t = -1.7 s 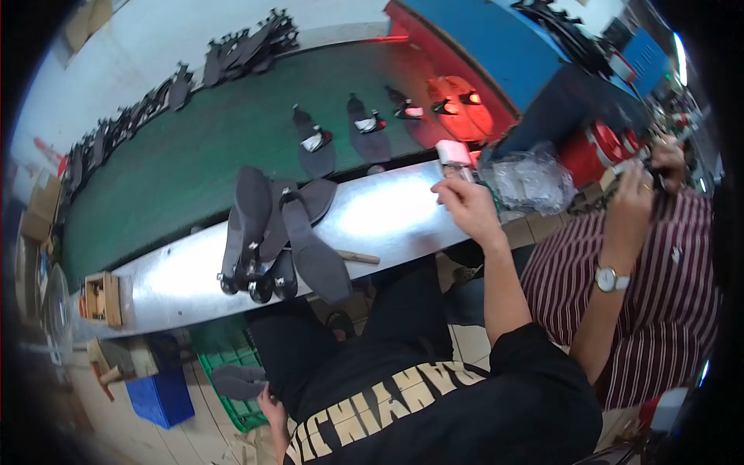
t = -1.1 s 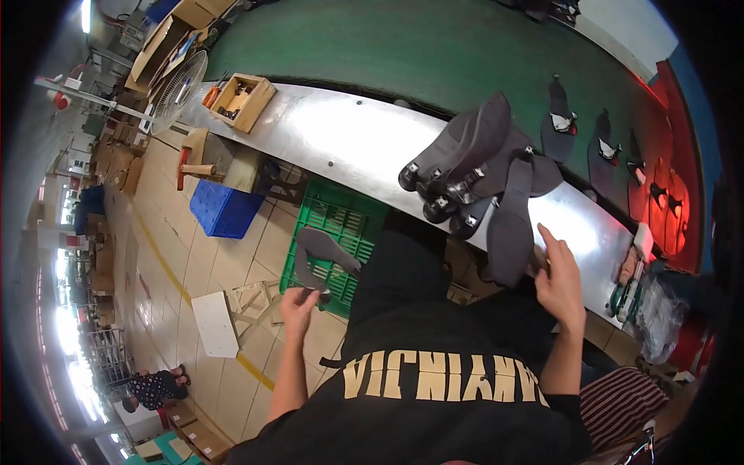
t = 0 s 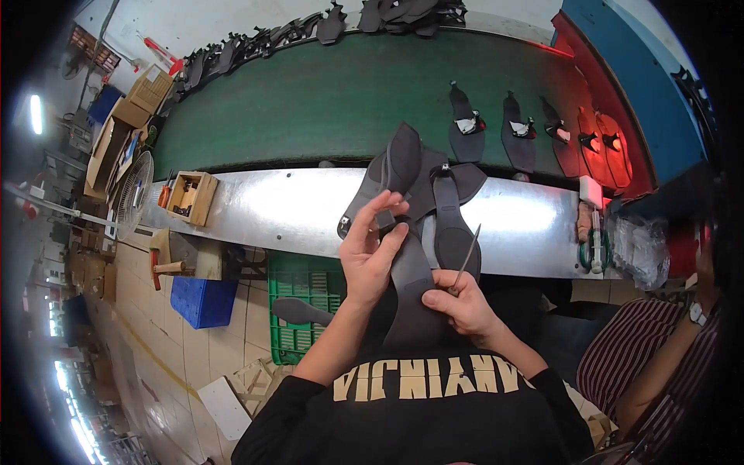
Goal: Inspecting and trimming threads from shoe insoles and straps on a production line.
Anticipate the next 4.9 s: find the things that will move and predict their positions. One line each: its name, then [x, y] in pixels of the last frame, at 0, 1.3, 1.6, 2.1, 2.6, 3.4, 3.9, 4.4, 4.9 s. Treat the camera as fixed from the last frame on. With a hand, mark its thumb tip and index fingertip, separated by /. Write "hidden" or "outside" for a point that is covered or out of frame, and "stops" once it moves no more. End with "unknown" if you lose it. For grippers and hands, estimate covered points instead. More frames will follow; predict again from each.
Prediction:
thin knife with wooden handle: [462, 267] [456, 279] [443, 271] [478, 268] [448, 279] [528, 266] [489, 241] [435, 273] [389, 288]
black heeled shoe sole: [412, 282] [409, 293] [419, 298] [416, 296] [417, 312] [362, 259] [266, 189] stops
black heeled shoe sole: [302, 312] [302, 312] [302, 312] [302, 312] [302, 312] [302, 312] [302, 312] [298, 313] [291, 322]
left hand: [402, 228]/[390, 194] [409, 237]/[415, 221] [412, 241]/[428, 233] [409, 217]/[454, 235] [414, 233]/[451, 256] [290, 209]/[297, 206] [254, 232]/[235, 227] [333, 327]/[325, 323] [262, 319]/[263, 299]
right hand: [423, 296]/[410, 290] [417, 301]/[408, 297] [445, 288]/[432, 287] [480, 274]/[466, 265] [453, 291]/[449, 251] [538, 240]/[527, 216] [507, 232]/[496, 211] [452, 266]/[435, 255] [395, 302]/[377, 267]

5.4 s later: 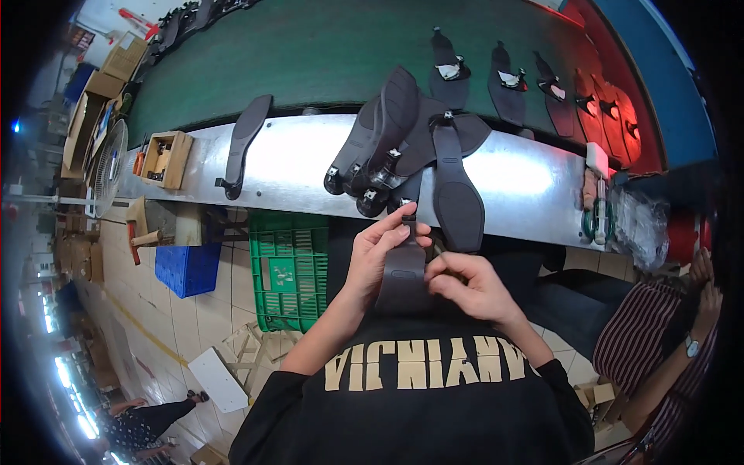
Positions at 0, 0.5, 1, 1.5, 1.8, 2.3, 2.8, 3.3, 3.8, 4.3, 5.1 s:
thin knife with wooden handle: [443, 258] [436, 257] [431, 289] [435, 294] [433, 297] [436, 290] [537, 177] [507, 181] [460, 189] [415, 232] [423, 243]
black heeled shoe sole: [403, 267] [409, 275] [417, 309] [416, 317] [415, 316] [418, 311] [345, 232] [262, 133] [226, 135] hidden hidden
black heeled shoe sole: hidden hidden [534, 178] [534, 178] [534, 178] [534, 178] [534, 178] [537, 186] [413, 195] [402, 256] [405, 253]
left hand: [405, 228]/[413, 205] [399, 214]/[430, 222] [391, 240]/[429, 280] [395, 253]/[426, 290] [391, 251]/[426, 286] [400, 251]/[425, 287] [279, 221]/[283, 191] [243, 175]/[224, 161] [373, 118]/[407, 105] [377, 178]/[408, 202] [385, 184]/[423, 212]
right hand: [433, 282]/[428, 284] [450, 265]/[441, 212] [438, 302]/[429, 264] [441, 309]/[429, 275] [438, 307]/[428, 271] [442, 302]/[429, 270] [528, 190]/[538, 166] [533, 192]/[550, 185] [439, 205]/[443, 188] [425, 246]/[419, 196] [437, 258]/[428, 211]

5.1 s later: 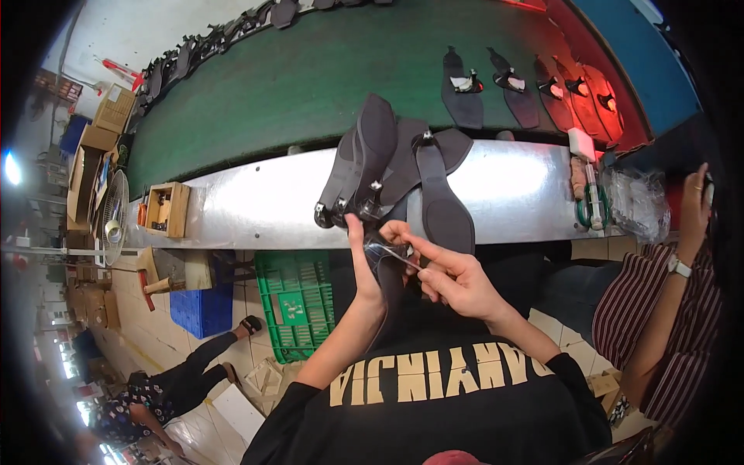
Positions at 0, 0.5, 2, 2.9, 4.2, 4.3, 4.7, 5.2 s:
thin knife with wooden handle: [409, 264] [390, 258] [439, 223] [476, 203] [418, 260] [423, 253] [444, 256] [431, 255]
black heeled shoe sole: [388, 277] [388, 277] [443, 238] [232, 152] [238, 193] stops
black heeled shoe sole: [439, 193] [439, 193] [439, 193] [441, 198] [451, 243] [457, 242] [441, 167] [436, 189]
left hand: [364, 214]/[404, 234] [359, 200]/[375, 233] [359, 197]/[397, 234] [189, 224]/[208, 206] [362, 207]/[399, 244] [361, 208]/[397, 242] [365, 203]/[413, 220] [398, 200]/[420, 218]
right hand: [424, 276]/[410, 233] [402, 267]/[410, 263] [443, 250]/[427, 230] [466, 211]/[470, 204] [429, 270]/[420, 242] [432, 263]/[421, 244] [460, 266]/[449, 232] [439, 270]/[434, 230]

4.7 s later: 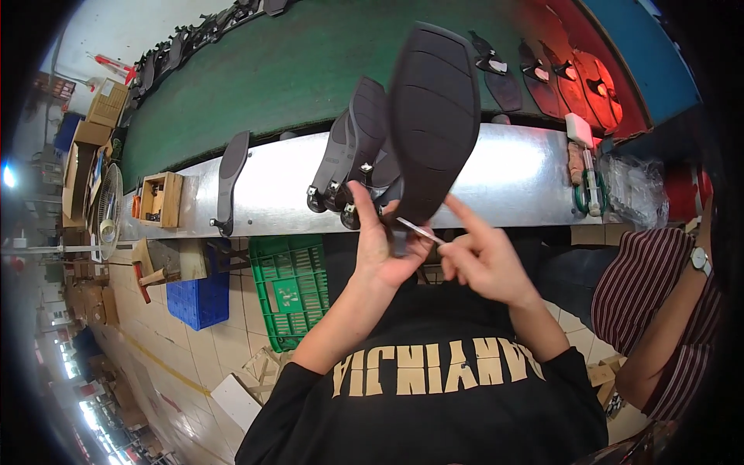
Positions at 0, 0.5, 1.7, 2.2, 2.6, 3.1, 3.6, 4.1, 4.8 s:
thin knife with wooden handle: [432, 237] [420, 237] [423, 223] [432, 187] [432, 188] [407, 168] [399, 233] [424, 217] [417, 247]
black heeled shoe sole: [428, 145] [422, 169] [289, 112] [243, 176] stops
black heeled shoe sole: [397, 152] [397, 152] [397, 152] [397, 152] [407, 151] [400, 137] [416, 147] [431, 180] [388, 231]
left hand: [351, 185]/[401, 201] [385, 181]/[408, 199] [215, 156]/[255, 168] [219, 199]/[220, 196] [325, 184]/[333, 178] [351, 189]/[371, 187] [364, 186]/[385, 198] [356, 189]/[391, 204] [319, 210]/[383, 223]
right hand: [450, 247]/[438, 212] [429, 252]/[423, 212] [438, 237]/[437, 237] [409, 157]/[408, 177] [412, 160]/[412, 173] [410, 187]/[405, 171] [411, 244]/[402, 205] [432, 232]/[412, 217] [412, 250]/[402, 225]

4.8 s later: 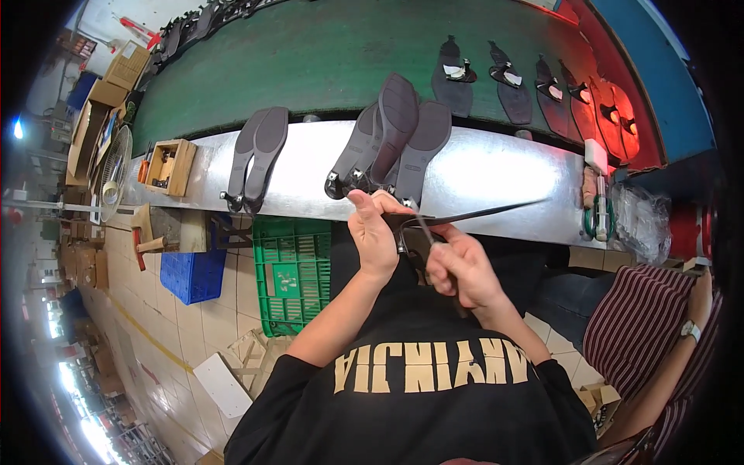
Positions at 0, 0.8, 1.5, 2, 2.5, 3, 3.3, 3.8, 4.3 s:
thin knife with wooden handle: [435, 246] [406, 256] [403, 248] [394, 233] [489, 198] [453, 226] [470, 250] [386, 173] [394, 206]
black heeled shoe sole: [459, 216] [453, 194] [386, 142] [459, 185] [429, 159] [379, 154] [365, 139] [266, 155] [256, 161]
black heeled shoe sole: [394, 126] [394, 126] [394, 126] [394, 126] [394, 126] [394, 126] [394, 126] [395, 129] [401, 149]
left hand: [348, 195]/[406, 218] [322, 172]/[361, 209] [385, 201]/[395, 212] [364, 186]/[407, 198] [431, 189]/[453, 181] [434, 203]/[426, 166] [412, 201]/[404, 158] [241, 197]/[253, 193] [364, 205]/[373, 186]
right hand: [431, 248]/[422, 223] [417, 265]/[416, 255] [416, 257]/[418, 259] [404, 250]/[401, 213] [474, 210]/[457, 184] [455, 227]/[442, 188] [466, 198]/[440, 180] [393, 199]/[397, 177] [413, 225]/[409, 205]

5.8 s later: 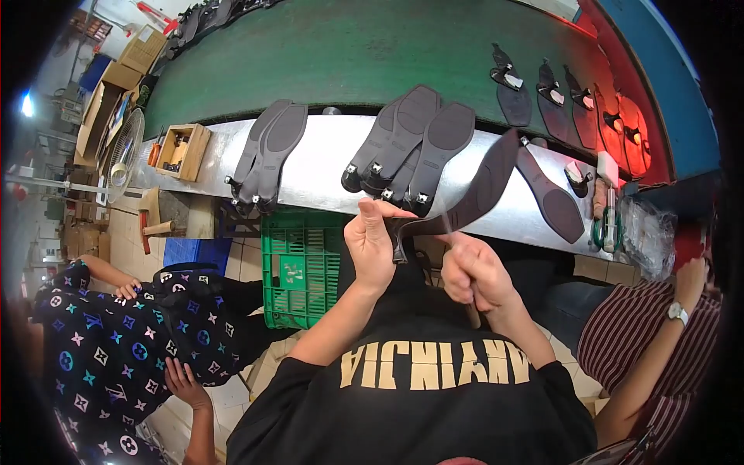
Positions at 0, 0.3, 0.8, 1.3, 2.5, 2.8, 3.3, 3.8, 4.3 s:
thin knife with wooden handle: [457, 262] [415, 246] [426, 231] [387, 273] [400, 178] [437, 173] [436, 178] [415, 221] [440, 209]
black heeled shoe sole: [467, 203] [468, 217] [438, 154] [414, 143] [265, 141] [269, 136] stops
black heeled shoe sole: [436, 153] [436, 153] hidden hidden [408, 145] [404, 138] [425, 148] [441, 140] [448, 174]
left hand: [358, 203]/[407, 221] [336, 216]/[404, 226] [375, 185]/[408, 187] [365, 170]/[393, 179] [236, 159]/[235, 152] [373, 179]/[394, 173] [390, 178]/[404, 174] [393, 176]/[408, 180] [399, 181]/[407, 189]
right hand: [454, 250]/[429, 231] [430, 259]/[427, 252] [434, 240]/[432, 225] [401, 281]/[410, 277] [396, 200]/[401, 182] [409, 182]/[407, 168] [418, 189]/[416, 169] [420, 232]/[428, 191] [440, 220]/[427, 202]

